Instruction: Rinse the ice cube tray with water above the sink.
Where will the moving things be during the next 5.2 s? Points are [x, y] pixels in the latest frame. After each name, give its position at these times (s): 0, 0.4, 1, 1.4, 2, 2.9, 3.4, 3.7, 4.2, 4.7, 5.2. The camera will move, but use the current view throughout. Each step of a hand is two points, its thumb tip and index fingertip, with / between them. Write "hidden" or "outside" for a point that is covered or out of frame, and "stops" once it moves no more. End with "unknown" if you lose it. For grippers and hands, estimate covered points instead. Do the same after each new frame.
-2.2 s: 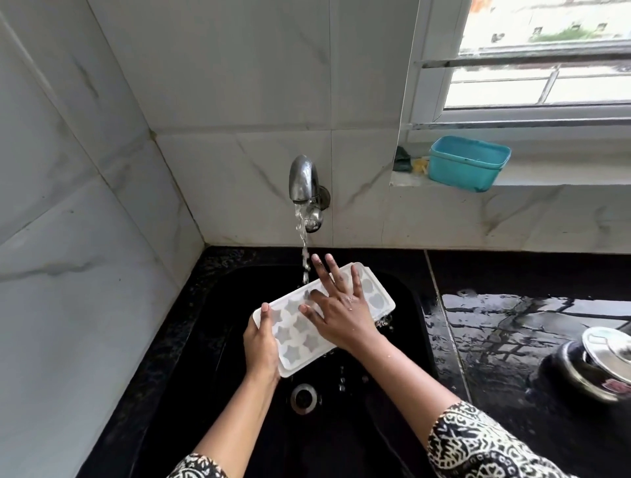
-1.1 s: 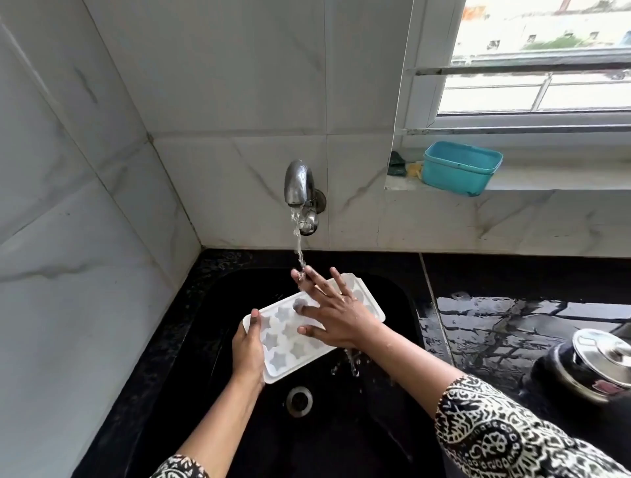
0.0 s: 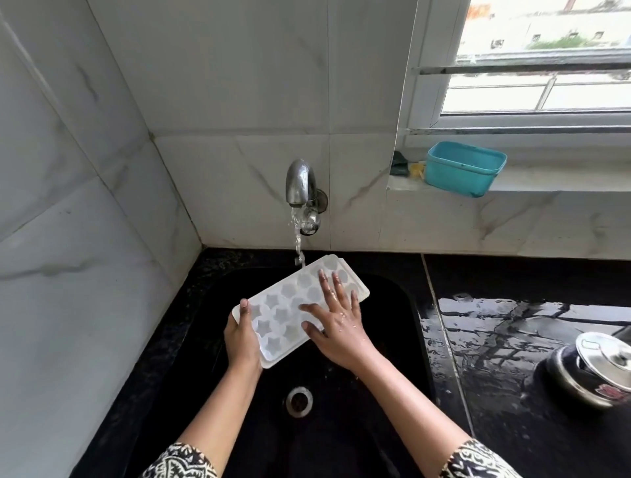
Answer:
white ice cube tray: [300, 309] [306, 309] [303, 313] [307, 310] [306, 306] [306, 315] [298, 288] [297, 301] [300, 301] [301, 306] [309, 313]
left hand: [245, 297]/[253, 299] [251, 295]/[260, 298] [247, 297]/[255, 299] [252, 293]/[262, 298] [253, 299]/[266, 303] [252, 303]/[262, 306] [244, 278]/[253, 283] [243, 291]/[251, 294] [246, 289]/[256, 294] [249, 297]/[259, 301] [254, 298]/[262, 301]
right hand: [301, 321]/[296, 304] [293, 315]/[295, 304] [294, 317]/[294, 312] [308, 318]/[300, 303] [287, 299]/[295, 309] [296, 319]/[298, 309] [303, 314]/[303, 294] [299, 321]/[302, 316] [305, 318]/[306, 312] [304, 326]/[311, 319] [319, 343]/[319, 327]

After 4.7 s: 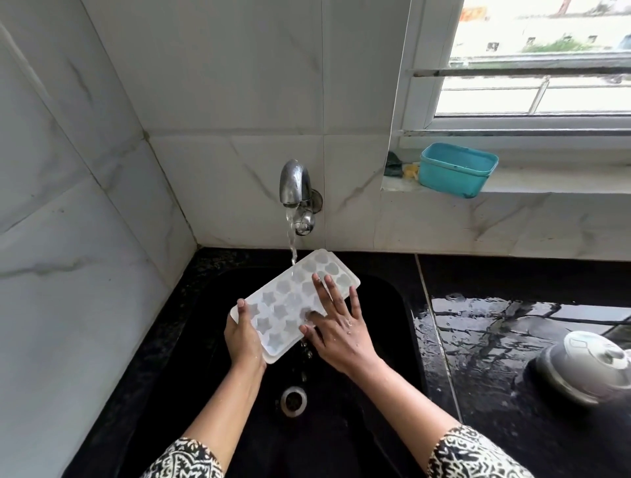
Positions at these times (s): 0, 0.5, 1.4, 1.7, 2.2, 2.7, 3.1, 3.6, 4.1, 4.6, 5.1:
white ice cube tray: [295, 305] [303, 312] [330, 309] [328, 312] [328, 312] [333, 319] [328, 318] [322, 312] [327, 312] [319, 296] [320, 288]
left hand: [243, 296]/[254, 300] [248, 297]/[256, 300] [272, 290]/[283, 295] [272, 290]/[283, 296] [271, 291]/[283, 298] [280, 296]/[291, 305] [275, 297]/[286, 304] [266, 289]/[277, 296] [269, 292]/[280, 298] [262, 278]/[274, 287] [266, 269]/[278, 279]
right hand: [298, 325]/[305, 318] [313, 342]/[313, 326] [296, 306]/[302, 303] [290, 306]/[292, 299] [293, 313]/[298, 310] [300, 321]/[309, 311] [305, 325]/[306, 314] [297, 311]/[290, 301] [300, 309]/[295, 307] [293, 309]/[295, 303] [287, 307]/[293, 288]

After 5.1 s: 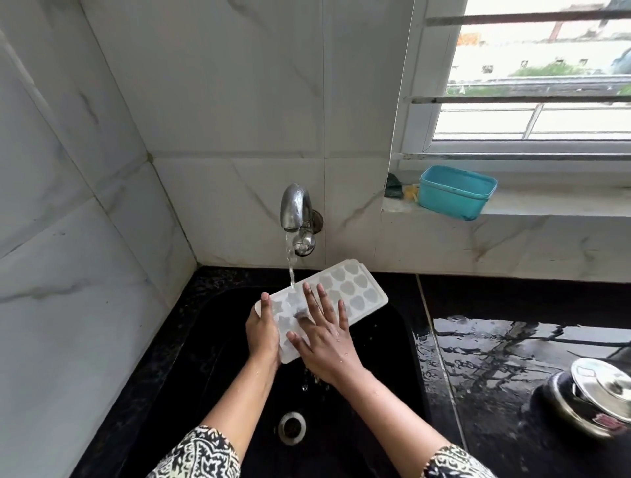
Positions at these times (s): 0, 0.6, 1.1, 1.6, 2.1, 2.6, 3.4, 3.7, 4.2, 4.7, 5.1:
white ice cube tray: [320, 310] [322, 313] [319, 315] [311, 300] [308, 302] [311, 307] [309, 307] [310, 312] [336, 320] [345, 324] [347, 322]
left hand: [265, 291]/[278, 301] [265, 293]/[276, 302] [261, 299]/[270, 307] [256, 284]/[268, 292] [254, 286]/[268, 295] [256, 292]/[267, 301] [255, 295]/[269, 303] [255, 297]/[267, 303] [266, 305]/[296, 314] [274, 305]/[301, 316] [278, 301]/[303, 310]
right hand: [287, 331]/[292, 311] [295, 325]/[300, 323] [291, 333]/[301, 329] [294, 334]/[298, 318] [294, 333]/[296, 315] [297, 333]/[298, 328] [293, 341]/[301, 335] [299, 344]/[294, 328] [303, 331]/[301, 324] [287, 322]/[291, 323] [288, 322]/[289, 317]

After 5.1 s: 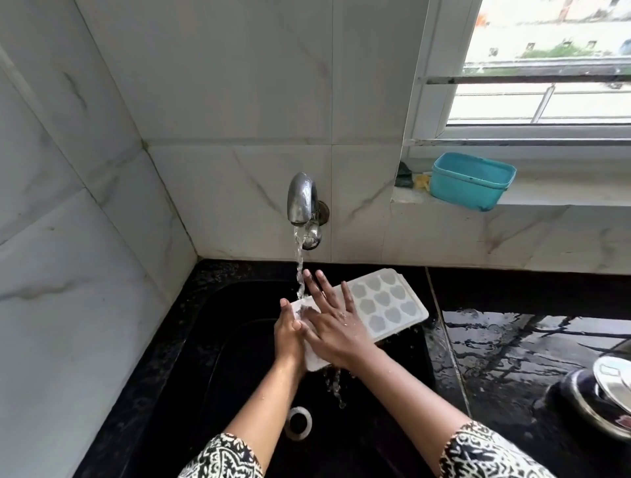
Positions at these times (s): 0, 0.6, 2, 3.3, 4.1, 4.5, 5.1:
white ice cube tray: [356, 318] [355, 326] [347, 312] [348, 310] [335, 302] [338, 293] [332, 287]
left hand: [284, 297]/[310, 306] [279, 303]/[305, 311] [275, 294]/[300, 303] [274, 296]/[307, 305] [263, 283]/[291, 294] [269, 277]/[296, 288] [263, 274]/[293, 282]
right hand: [295, 320]/[295, 313] [292, 327]/[294, 321] [298, 330]/[302, 333] [294, 323]/[297, 322] [309, 350]/[309, 328] [298, 336]/[300, 323] [291, 331]/[294, 312]

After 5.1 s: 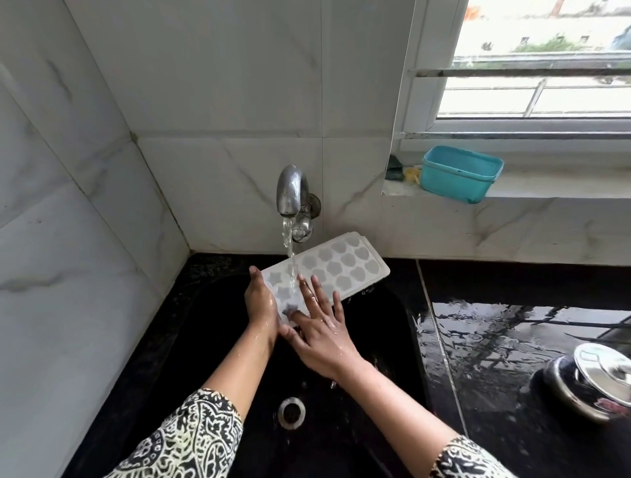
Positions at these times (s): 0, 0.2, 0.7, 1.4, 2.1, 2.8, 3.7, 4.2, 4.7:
white ice cube tray: [323, 279] [325, 282] [320, 281] [329, 311] [318, 328] [303, 342] [343, 317] [317, 331] [312, 345]
left hand: [255, 267]/[284, 275] [257, 274]/[287, 282] [255, 274]/[285, 281] [261, 297]/[289, 305] [253, 310]/[280, 318] [235, 329]/[267, 335] [286, 328]/[300, 321] [257, 335]/[284, 329] [265, 340]/[274, 332]
right hand: [282, 322]/[285, 304] [285, 327]/[291, 320] [280, 333]/[284, 314] [319, 296]/[332, 272] [301, 308]/[321, 282] [345, 294]/[356, 285] [391, 301]/[397, 278] [252, 331]/[275, 300] [325, 307]/[348, 295]

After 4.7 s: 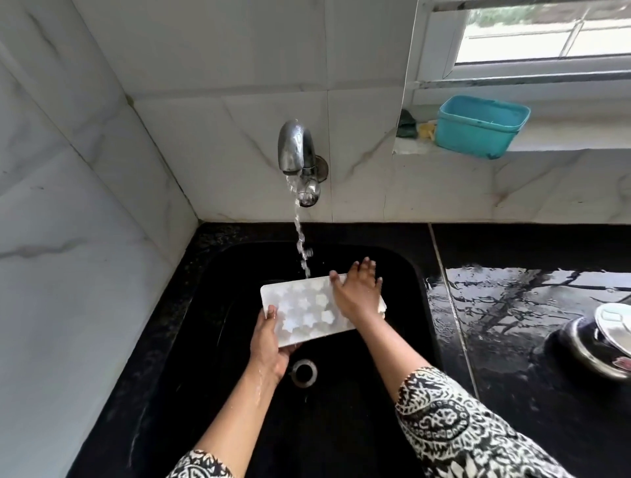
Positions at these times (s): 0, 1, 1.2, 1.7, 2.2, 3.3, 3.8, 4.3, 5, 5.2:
white ice cube tray: [322, 309] [312, 312] [330, 297] [278, 314] [324, 302] [268, 316] [263, 326] [265, 315] [294, 320] [295, 332]
left hand: [275, 304]/[284, 297] [261, 314]/[270, 311] [283, 315]/[291, 312] [220, 305]/[228, 304] [269, 321]/[272, 307] [210, 325]/[201, 321] [205, 338]/[183, 344] [208, 325]/[184, 334] [203, 319]/[200, 282] [225, 310]/[239, 312]
right hand: [335, 272]/[359, 261] [349, 264]/[360, 284] [369, 254]/[371, 265] [333, 300]/[321, 311] [376, 286]/[380, 272] [336, 315]/[337, 304] [299, 183]/[306, 203] [306, 178]/[296, 199] [360, 302]/[350, 294] [360, 319]/[360, 294]

